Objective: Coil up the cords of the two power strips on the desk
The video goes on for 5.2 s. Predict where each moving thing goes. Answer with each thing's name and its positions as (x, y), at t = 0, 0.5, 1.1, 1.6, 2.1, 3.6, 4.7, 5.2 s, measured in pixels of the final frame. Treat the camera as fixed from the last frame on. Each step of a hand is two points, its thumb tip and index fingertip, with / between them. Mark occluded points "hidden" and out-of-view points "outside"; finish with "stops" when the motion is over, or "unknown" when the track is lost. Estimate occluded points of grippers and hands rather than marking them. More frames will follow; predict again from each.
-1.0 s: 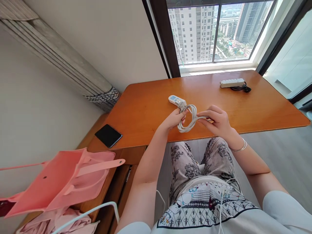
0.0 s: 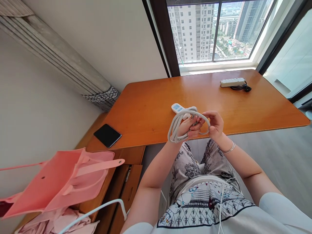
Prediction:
white power strip with grey cord: (184, 114) (183, 114) (188, 115) (188, 114) (197, 119) (198, 121) (202, 114) (202, 112)
left hand: (199, 116)/(196, 122) (200, 113)/(201, 115) (198, 111)/(197, 115) (197, 111)/(195, 116) (210, 124)/(206, 127) (207, 130)/(206, 132) (205, 105)/(202, 100) (203, 106)/(204, 103)
right hand: (211, 129)/(202, 116) (208, 110)/(207, 111) (226, 115)/(217, 116) (230, 108)/(220, 109) (222, 93)/(215, 98) (228, 94)/(221, 97) (198, 114)/(194, 105) unknown

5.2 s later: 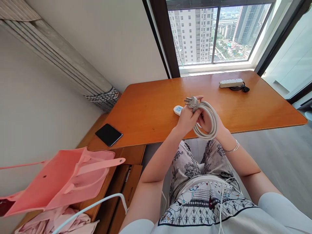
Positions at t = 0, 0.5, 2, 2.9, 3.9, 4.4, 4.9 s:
white power strip with grey cord: (201, 112) (196, 104) (193, 127) (196, 120) (194, 133) (197, 133) (203, 129)

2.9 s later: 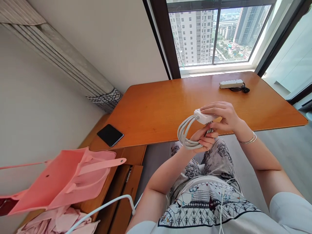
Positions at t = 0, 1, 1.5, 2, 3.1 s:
white power strip with grey cord: (196, 121) (194, 133) (197, 133) (203, 130) (209, 119)
left hand: (210, 125)/(211, 130) (218, 138)/(212, 143) (218, 142)/(211, 143) (199, 127)/(198, 126) (197, 121)/(194, 120)
right hand: (207, 126)/(199, 114) (200, 135)/(196, 132) (201, 133)/(190, 127) (210, 128)/(202, 121) (214, 108)/(223, 94)

